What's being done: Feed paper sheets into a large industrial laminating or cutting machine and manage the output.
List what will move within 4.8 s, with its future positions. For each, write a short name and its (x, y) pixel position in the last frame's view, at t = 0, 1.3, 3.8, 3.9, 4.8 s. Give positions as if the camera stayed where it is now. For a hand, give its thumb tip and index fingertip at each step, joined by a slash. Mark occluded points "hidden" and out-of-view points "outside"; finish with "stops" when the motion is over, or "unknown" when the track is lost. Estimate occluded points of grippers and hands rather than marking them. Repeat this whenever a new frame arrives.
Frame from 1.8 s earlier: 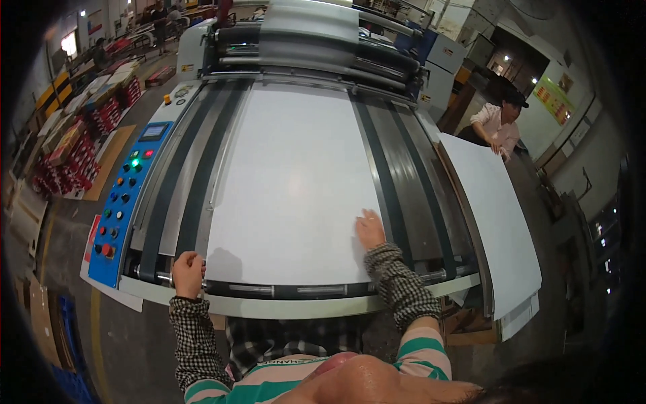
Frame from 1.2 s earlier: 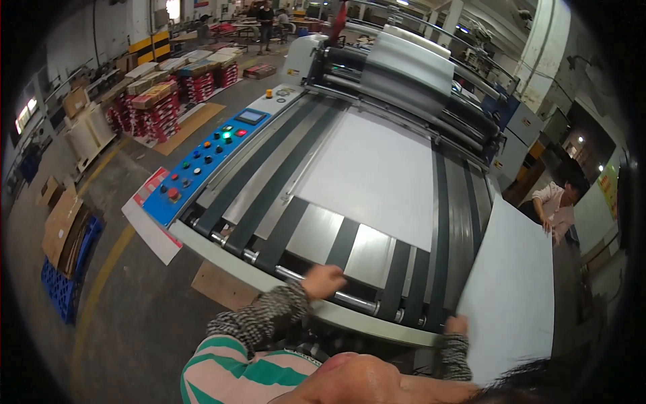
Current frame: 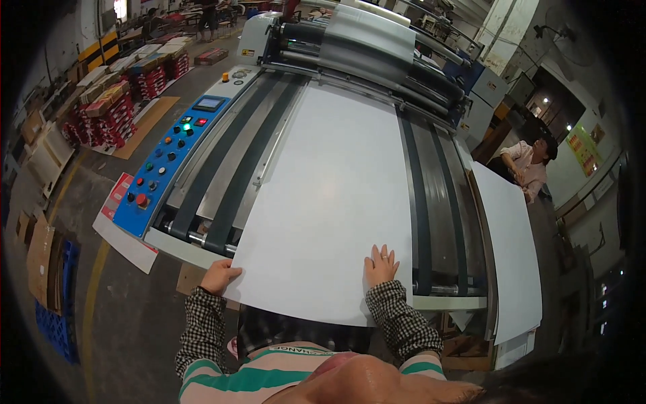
large white paper sheet: (333, 197) (349, 138) hidden hidden hidden
large white paper sheet: (511, 247) (425, 253) (357, 115) (357, 115) hidden
large white paper sheet: hidden (515, 251) (361, 236) (354, 236) (342, 166)
left hand: (240, 269)/(243, 267) (332, 287)/(335, 280) (264, 278)/(268, 271) (255, 286)/(260, 278) (246, 228)/(241, 224)
right hand: (368, 259)/(376, 247) (355, 259)/(353, 256) (385, 269)/(391, 264) (381, 277)/(391, 268) (407, 233)/(407, 230)

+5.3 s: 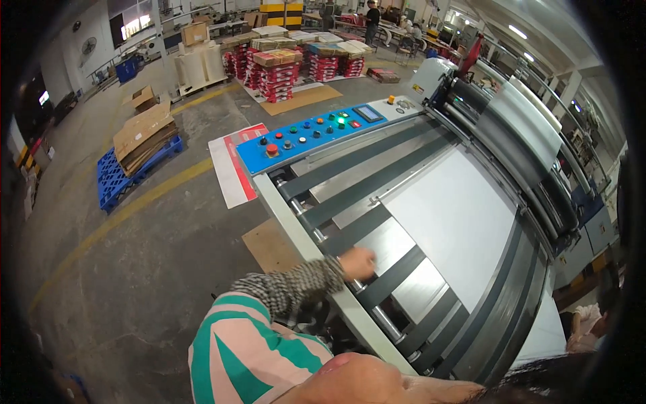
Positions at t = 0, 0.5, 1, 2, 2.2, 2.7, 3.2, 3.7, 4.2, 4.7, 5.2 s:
large white paper sheet: (545, 328) (445, 329) (420, 260) (492, 210) (492, 210) (492, 210) (492, 210) hidden hidden hidden hidden
large white paper sheet: hidden (523, 394) (523, 394) (523, 394) (524, 391) (462, 326) (423, 258) (449, 222) (493, 207) stops
large white paper sheet: hidden hidden hidden hidden hidden (520, 401) (520, 401) (520, 401) (520, 401) (478, 377) (419, 282)
left hand: (373, 264)/(373, 261) (352, 302)/(354, 300) (300, 270)/(306, 268) (311, 214)/(308, 214) (356, 244)/(355, 243) (357, 307)/(362, 306) (295, 272)/(302, 270) (328, 230)/(327, 228) (320, 218)/(317, 219) (382, 340)/(385, 333) (309, 273)/(316, 272)
right hand: (451, 384)/(455, 384) (405, 315)/(404, 314) (399, 339)/(414, 334) outside outside (398, 314)/(396, 312) (398, 344)/(413, 342) (428, 305)/(441, 303) outside (424, 341)/(429, 337) (410, 343)/(420, 342)

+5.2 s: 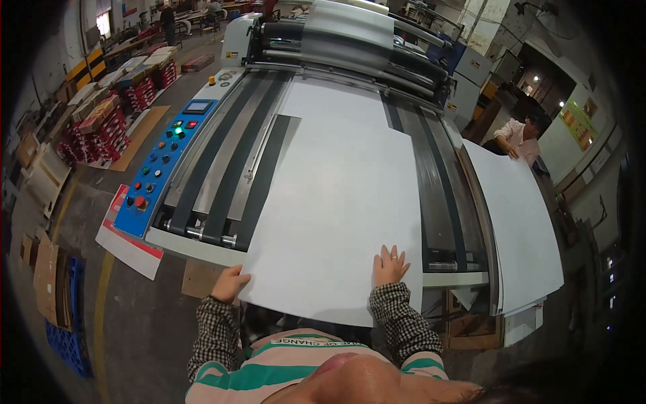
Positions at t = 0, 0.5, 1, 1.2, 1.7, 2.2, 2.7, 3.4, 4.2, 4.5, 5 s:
large white paper sheet: (335, 212) (313, 163) (351, 121) (351, 121) (351, 121) (351, 121) hidden hidden hidden hidden hidden
large white paper sheet: (519, 220) (519, 220) (519, 220) (508, 214) (443, 226) (329, 211) (306, 149) (355, 110) (355, 110) (355, 110) hidden
large white paper sheet: hidden hidden hidden hidden (511, 222) (511, 222) (511, 222) (509, 219) (348, 213) (325, 202) (325, 150)
left hand: (249, 277)/(253, 271) (230, 248)/(232, 246) (230, 223)/(231, 224) (232, 226)/(233, 226) (332, 273)/(331, 267) (238, 293)/(244, 288) (229, 253)/(232, 249) (233, 230)/(233, 229) (254, 277)/(259, 270) (239, 285)/(242, 278) (234, 226)/(234, 223)
right hand: (376, 256)/(383, 248) (358, 228)/(366, 215) (448, 225)/(452, 224) (490, 281)/(502, 277) (358, 244)/(361, 242) (368, 261)/(377, 248) (354, 222)/(362, 209) (491, 272)/(501, 270) (380, 255)/(387, 249) (361, 257)/(369, 243) (355, 208)/(362, 196)

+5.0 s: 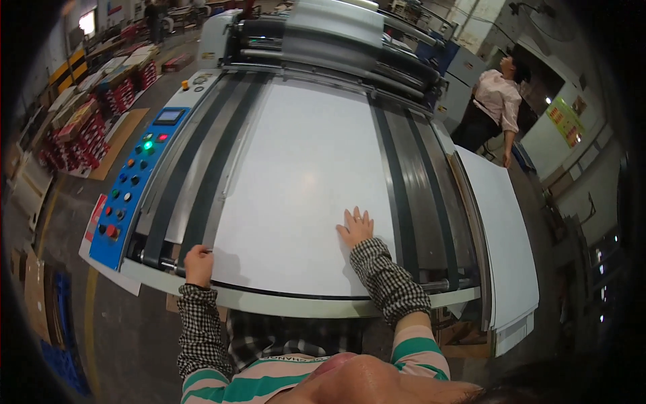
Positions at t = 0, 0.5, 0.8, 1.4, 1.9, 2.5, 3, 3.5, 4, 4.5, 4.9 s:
large white paper sheet: (305, 177) (326, 148) (326, 148) (326, 148) hidden hidden hidden hidden hidden hidden hidden
large white paper sheet: (503, 232) (503, 232) (491, 235) (320, 240) (291, 203) (382, 161) (382, 161) (382, 161) hidden hidden hidden
large white paper sheet: hidden hidden hidden (504, 234) (504, 234) (504, 234) (485, 254) (326, 250) (296, 214) (332, 157) (332, 157)
left hand: (212, 254)/(211, 250) (221, 244)/(218, 242) (301, 260)/(299, 255) (237, 303)/(241, 292) (217, 294)/(220, 288) (194, 252)/(194, 253) (322, 276)/(319, 271) (243, 296)/(246, 288) (220, 290)/(222, 285) (227, 241)/(223, 236) (225, 251)/(224, 248)
right hand: (340, 226)/(347, 212) (488, 279)/(500, 273) (452, 273)/(453, 274) (362, 270)/(368, 260) (345, 263)/(354, 247) (454, 248)/(460, 245) (410, 267)/(414, 266) (363, 270)/(367, 263) (350, 272)/(360, 257) (369, 222)/(370, 216) (477, 294)/(486, 291)

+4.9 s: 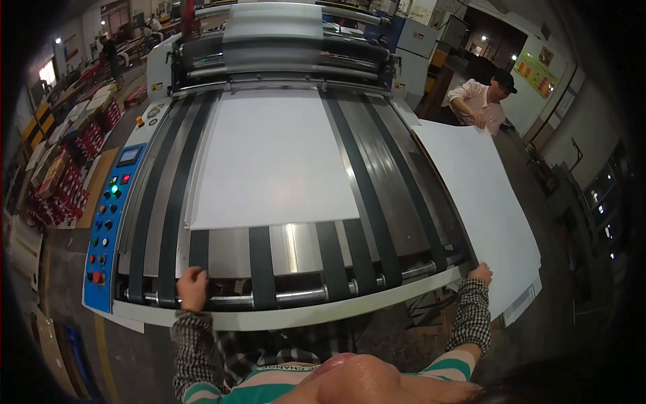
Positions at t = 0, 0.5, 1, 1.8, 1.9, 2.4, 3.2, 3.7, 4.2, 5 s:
large white paper sheet: (485, 207) (362, 252) (257, 262) (253, 173) (253, 173) (253, 173) (253, 173) hidden hidden hidden
large white paper sheet: hidden (488, 202) (488, 202) (488, 202) (488, 202) (463, 218) (235, 278) (227, 210) (213, 187) (213, 187)
large white paper sheet: hidden hidden hidden hidden hidden hidden (485, 207) (485, 207) (485, 208) (265, 287)
left hand: (203, 273)/(202, 271) (280, 306)/(282, 298) (215, 341)/(218, 333) (223, 271)/(221, 266) (213, 274)/(211, 270) (297, 293)/(294, 286) (214, 345)/(217, 338) (178, 289)/(177, 286) (195, 283)/(196, 280) (218, 321)/(222, 312)
right hand: (473, 269)/(483, 263) (304, 271)/(304, 270) (331, 285)/(338, 268) (350, 219)/(353, 214) (401, 224)/(405, 221) (408, 261)/(410, 261) (337, 282)/(344, 267) (323, 233)/(328, 220) (470, 274)/(479, 266) (341, 274)/(344, 265)

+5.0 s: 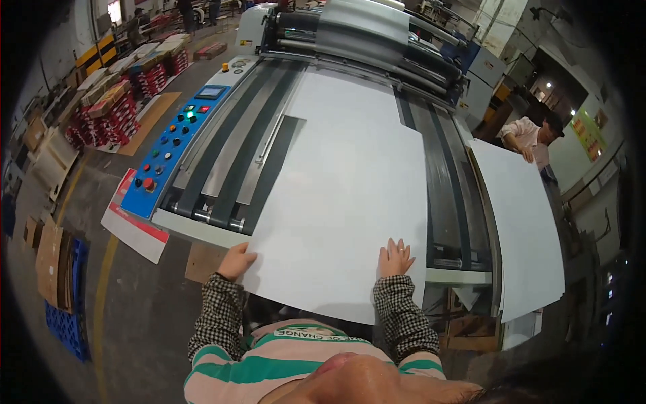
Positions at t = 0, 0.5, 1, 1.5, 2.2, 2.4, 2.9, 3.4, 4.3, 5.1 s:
large white paper sheet: (345, 210) (325, 173) (359, 123) (359, 123) (359, 123) (359, 123) hidden hidden hidden hidden
large white paper sheet: (525, 224) (525, 224) (525, 224) (499, 233) (346, 213) (334, 205) (332, 142) (335, 61) stops
large white paper sheet: hidden hidden hidden hidden (516, 231) (516, 231) (516, 231) (516, 231) (450, 224) (333, 182)
left hand: (257, 256)/(262, 250) (242, 254)/(246, 251) (230, 209)/(229, 210) (310, 227)/(310, 225) (257, 258)/(262, 253) (246, 272)/(251, 267) (242, 223)/(242, 224) (250, 88)/(254, 103) (352, 172)/(348, 167) (253, 216)/(256, 212)
right hand: (380, 247)/(384, 241) (371, 242)/(379, 229) (414, 214)/(416, 209) (447, 270)/(449, 270) (383, 249)/(393, 240) (374, 255)/(385, 243) (366, 214)/(375, 202) (502, 290)/(519, 285) (400, 210)/(401, 207) (351, 198)/(361, 186)

